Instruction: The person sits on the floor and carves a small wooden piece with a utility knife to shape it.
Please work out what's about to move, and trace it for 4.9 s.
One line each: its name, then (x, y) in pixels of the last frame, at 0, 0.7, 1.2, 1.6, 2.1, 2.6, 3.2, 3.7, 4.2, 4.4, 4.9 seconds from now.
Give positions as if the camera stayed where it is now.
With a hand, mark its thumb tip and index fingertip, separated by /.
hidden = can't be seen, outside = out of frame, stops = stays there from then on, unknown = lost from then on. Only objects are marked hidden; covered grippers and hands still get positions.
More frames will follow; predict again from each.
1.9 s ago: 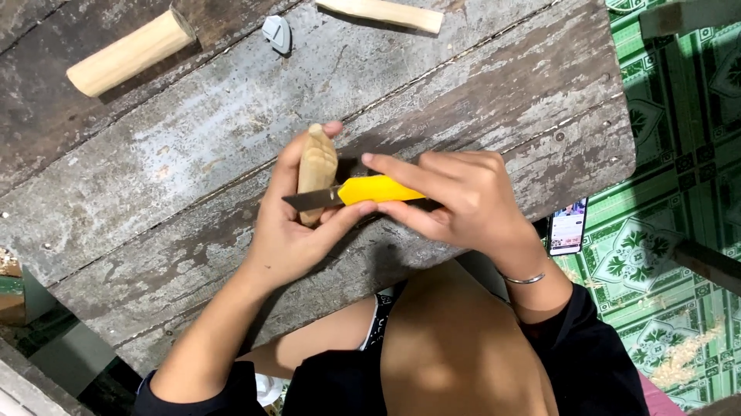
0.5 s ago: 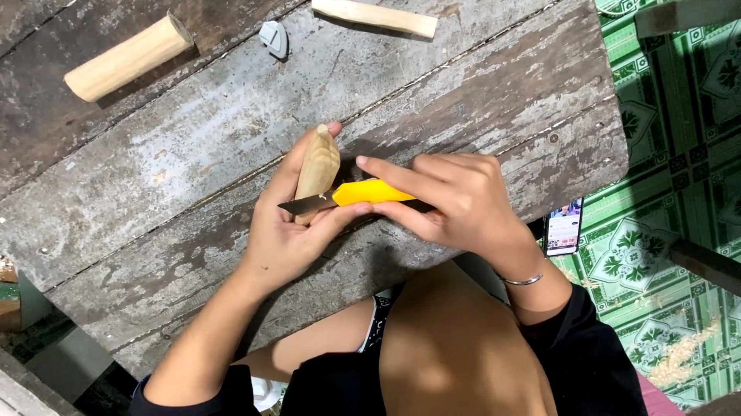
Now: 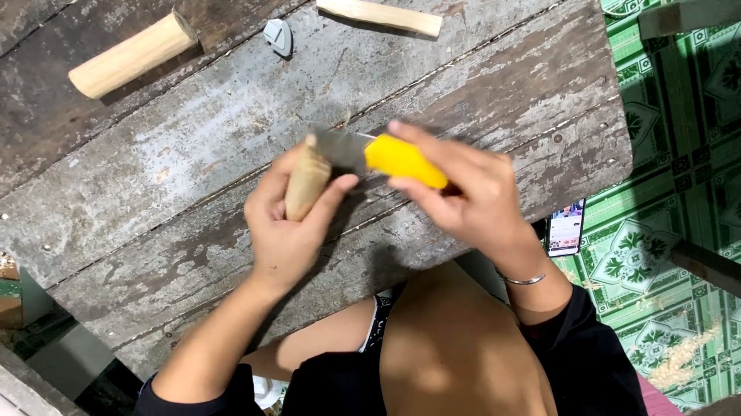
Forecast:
small tapered wooden carving: (307, 180) (315, 171) (317, 172) (324, 175) (317, 182) stops
yellow utility knife: (394, 157) (366, 192) (370, 189) (366, 197) (368, 190) (366, 195) (369, 187) stops
left hand: (353, 191)/(320, 142) (360, 215)/(335, 133) (364, 210)/(330, 133) (366, 221)/(347, 139) (366, 210)/(335, 141) (368, 217)/(342, 141) (367, 206)/(330, 139) (366, 226)/(325, 139) (364, 209)/(329, 138) stops
right hand: (390, 181)/(397, 129) (379, 197)/(372, 157) (383, 194)/(374, 155) (378, 199)/(373, 162) (380, 196)/(373, 157) (379, 199)/(372, 161) (379, 198)/(374, 152) stops

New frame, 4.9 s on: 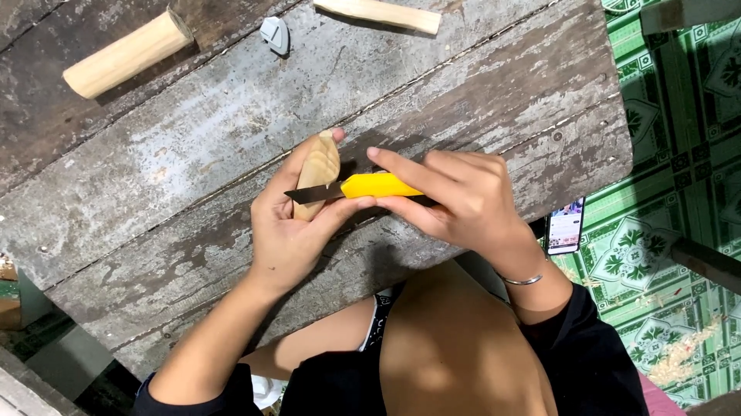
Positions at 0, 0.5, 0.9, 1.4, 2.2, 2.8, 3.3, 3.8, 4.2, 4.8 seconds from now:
yellow utility knife: (370, 186) (371, 185) (371, 185) (372, 184) (362, 197) (364, 192) (369, 189) (364, 199) stops
right hand: (380, 192)/(377, 150) (381, 190)/(377, 149) (379, 190)/(378, 149) (382, 193)/(376, 149) (377, 201)/(369, 163) (378, 199)/(371, 157) (378, 198)/(373, 156) (380, 200)/(368, 166) (378, 201)/(370, 163) (380, 200)/(372, 160)

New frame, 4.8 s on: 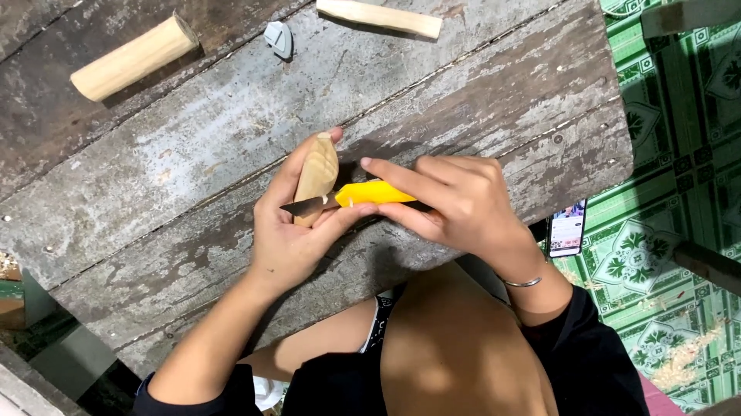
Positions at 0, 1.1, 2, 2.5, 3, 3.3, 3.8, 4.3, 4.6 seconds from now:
small tapered wooden carving: (316, 178) (313, 181) (314, 179) (313, 195) (323, 181) (323, 179) (318, 181) stops
yellow utility knife: (365, 194) (364, 193) (367, 190) (380, 181) (362, 203) stops
left hand: (366, 212)/(326, 136) (367, 211)/(323, 138) (364, 209)/(327, 136) (366, 210)/(339, 157) (369, 219)/(336, 133) (365, 217)/(339, 137) (368, 216)/(336, 138) stops

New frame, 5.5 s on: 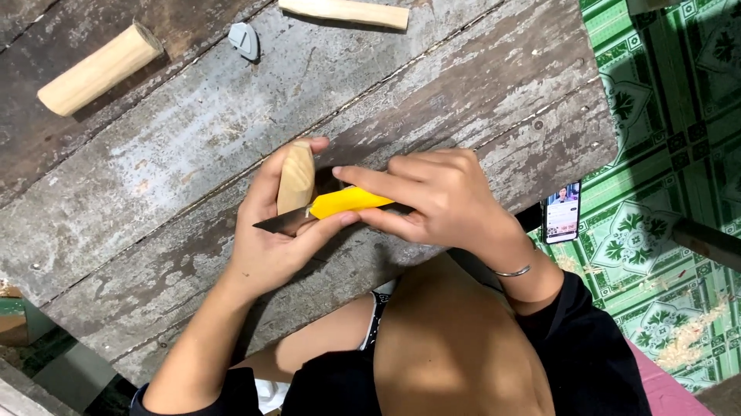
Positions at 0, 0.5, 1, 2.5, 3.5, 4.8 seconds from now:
left hand: (349, 218)/(313, 147) (349, 220)/(311, 153) (346, 217)/(318, 152) (351, 216)/(309, 146) (351, 213)/(311, 152) (350, 212)/(295, 136)

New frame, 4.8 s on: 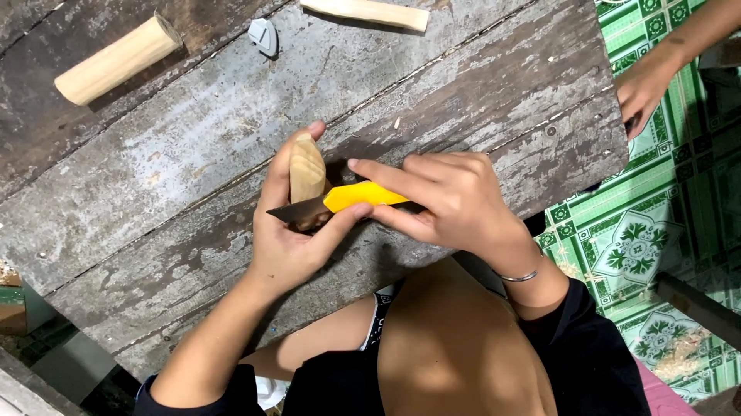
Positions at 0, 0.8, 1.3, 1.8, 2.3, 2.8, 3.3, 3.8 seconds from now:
small tapered wooden carving: (307, 178) (309, 178) (306, 177) (310, 174) (306, 195) (309, 189) (306, 179) (303, 180)
yellow utility knife: (353, 196) (353, 195) (353, 189) (354, 182) (372, 165) (364, 180) (352, 201) (351, 196)
left hand: (361, 210)/(309, 132) (360, 211)/(313, 132) (362, 204)/(311, 133) (351, 200)/(314, 130) (352, 201)/(332, 176) (352, 219)/(324, 141) (355, 220)/(320, 134) (356, 218)/(321, 141)
right hand: (371, 198)/(358, 160) (372, 196)/(358, 159) (371, 196)/(360, 152) (370, 192)/(366, 140) (377, 184)/(379, 132) (378, 193)/(369, 151) (370, 204)/(358, 169) (369, 202)/(357, 166)

